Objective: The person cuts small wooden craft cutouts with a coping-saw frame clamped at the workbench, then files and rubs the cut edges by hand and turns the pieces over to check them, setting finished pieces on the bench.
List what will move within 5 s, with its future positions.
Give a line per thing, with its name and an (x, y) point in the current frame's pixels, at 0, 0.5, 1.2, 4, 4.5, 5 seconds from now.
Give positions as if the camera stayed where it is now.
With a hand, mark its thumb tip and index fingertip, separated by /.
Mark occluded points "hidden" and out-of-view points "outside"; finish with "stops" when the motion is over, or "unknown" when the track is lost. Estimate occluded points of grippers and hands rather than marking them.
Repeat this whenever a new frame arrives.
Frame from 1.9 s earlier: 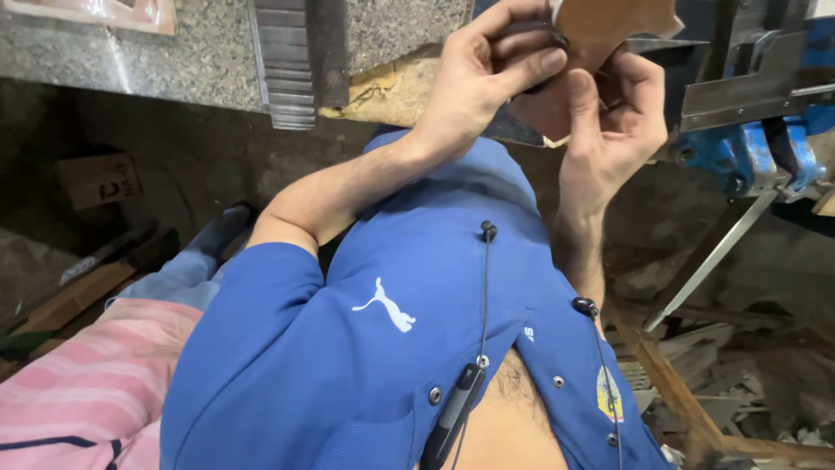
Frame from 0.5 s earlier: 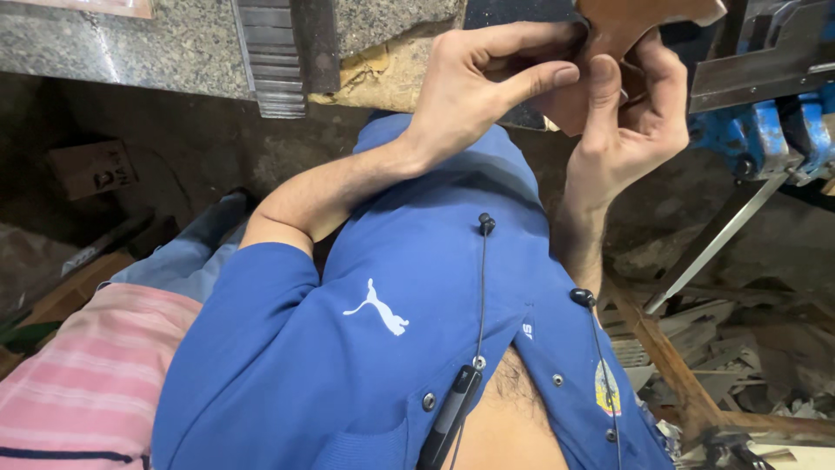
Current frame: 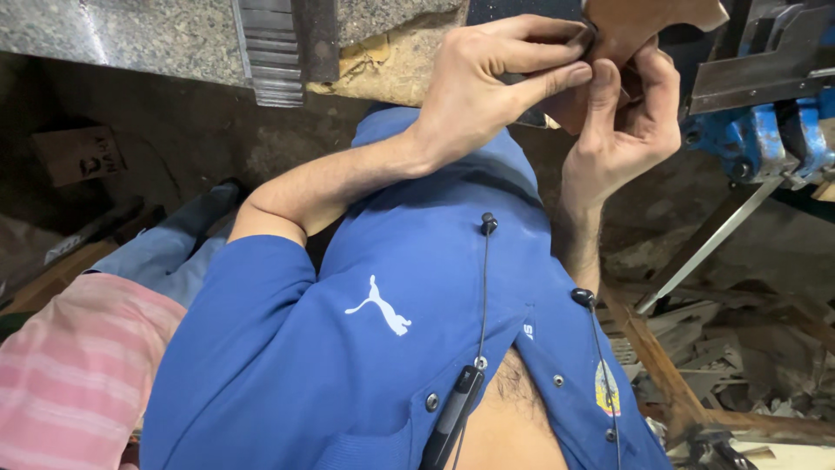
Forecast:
shaped plywood cutout: (618, 37) (605, 79) (661, 102) stops
bent steel strip: (586, 37) (543, 27) (729, 63) hidden hidden hidden
long steel lever of the blue bending tool: (707, 245) (707, 245) (738, 265) (582, 251) (592, 247) (615, 296)
left hand: (577, 77)/(583, 42) (532, 35)/(538, 7) (688, 59)/(715, 49) unknown
right hand: (606, 63)/(632, 42) (575, 63)/(587, 51) (684, 236)/(700, 236) (559, 304)/(570, 309) (564, 302)/(576, 307) (618, 188)/(653, 180)

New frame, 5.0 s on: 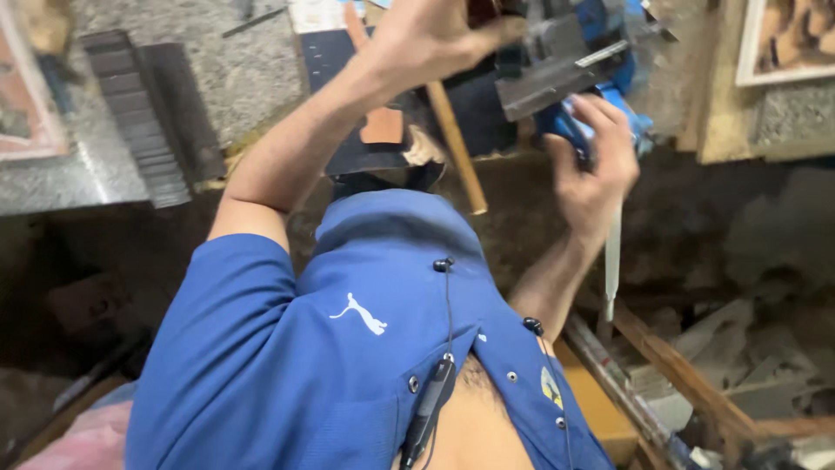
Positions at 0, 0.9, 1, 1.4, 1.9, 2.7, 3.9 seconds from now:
shaped plywood cutout: (378, 115) (378, 115) (378, 115) (407, 96) (342, 113) (358, 130) (400, 152)
bent steel strip: hidden (392, 85) (366, 79) (355, 83) (382, 109) (390, 119) (403, 149)
right hand: (558, 137)/(582, 113) (425, 99)/(418, 103) (421, 100)/(422, 93) (429, 116)/(446, 102) (407, 108)/(410, 75) (414, 126)/(415, 91) (428, 165)/(439, 128)

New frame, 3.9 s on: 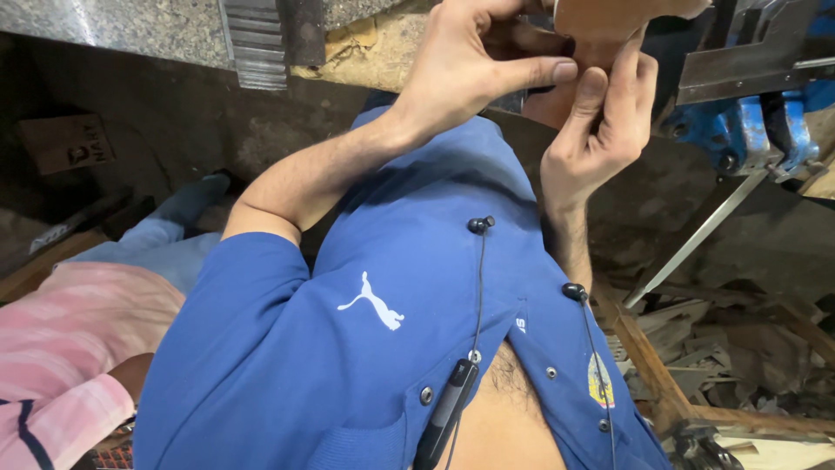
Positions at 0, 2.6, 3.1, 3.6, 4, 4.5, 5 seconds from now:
shaped plywood cutout: (596, 39) (395, 68) (395, 68) (395, 68) (395, 68) outside (528, 11)
bent steel strip: (561, 39) hidden hidden (676, 18) (582, 19) outside outside
long steel lever of the blue bending tool: (693, 240) (584, 248) (588, 241) (642, 240) stops
right hand: (592, 70)/(633, 22) (575, 299)/(584, 310) (568, 292)/(579, 299) (681, 160)/(699, 141) outside (472, 19)/outside (512, 37)/outside

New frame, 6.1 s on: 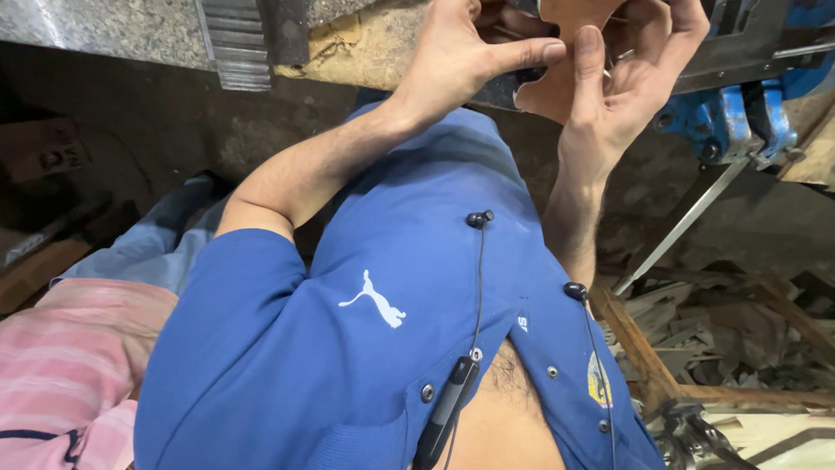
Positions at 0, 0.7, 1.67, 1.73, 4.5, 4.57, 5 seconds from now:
shaped plywood cutout: (571, 33) (557, 56) (479, 83) stops
bent steel strip: (545, 29) (525, 46) (495, 75) (495, 76) hidden hidden hidden
long steel lever of the blue bending tool: (680, 227) (680, 227) (680, 227) (680, 227) (573, 226) (570, 218) (574, 226)
left hand: (552, 49)/(545, 12) (541, 77)/(533, 44) (509, 39)/(505, 39) (508, 39)/(507, 37) unknown
right hand: (582, 34)/outside (567, 60)/(646, 34) (521, 65)/(536, 38) (513, 70)/(529, 40) (560, 275)/(570, 286) (554, 273)/(565, 281) (558, 281)/(567, 286)

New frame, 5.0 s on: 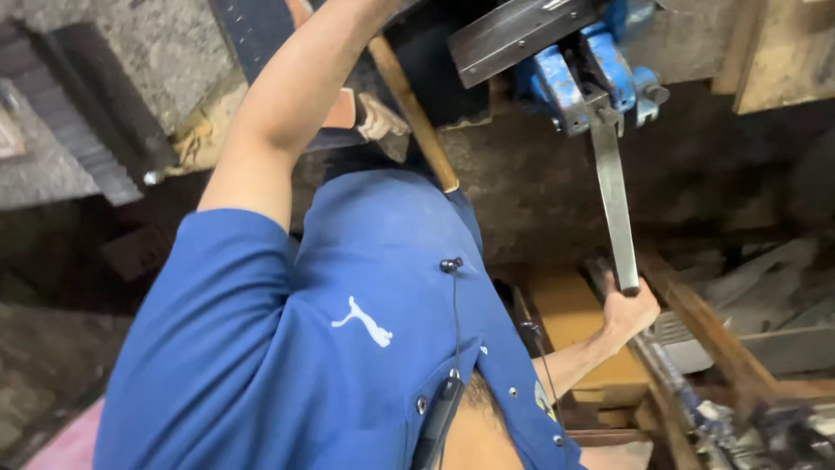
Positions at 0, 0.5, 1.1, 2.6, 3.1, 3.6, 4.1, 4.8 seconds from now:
shaped plywood cutout: (338, 108) (338, 108) (338, 108) (446, 23) (437, 31) (441, 54) (441, 74) (395, 148)
bent steel strip: hidden outside (314, 11) (285, 49) (333, 78) (342, 106) (344, 121) (283, 109)
long steel lever of the blue bending tool: (614, 206) (614, 176) (542, 226) stops
right hand: (610, 273)/(624, 277) (619, 185)/(641, 174) (297, 73)/(286, 57) (382, 58)/(385, 8) (346, 67)/outside (346, 87)/(384, 25) (351, 107)/(390, 56) (296, 204)/(280, 216)

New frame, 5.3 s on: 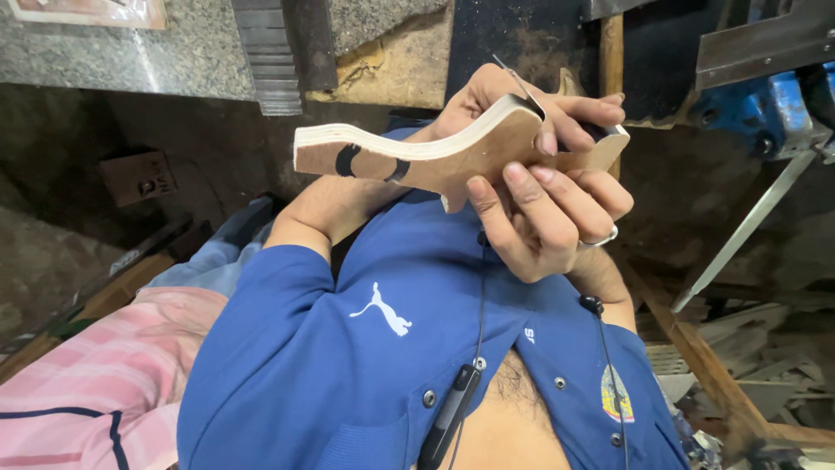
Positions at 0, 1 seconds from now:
shaped plywood cutout: (472, 157) (502, 46)
bent steel strip: (528, 97) (411, 46)
left hand: (515, 155)/(537, 160) (414, 72)/(419, 58)
right hand: (503, 187)/(468, 182) (536, 79)/(541, 61)

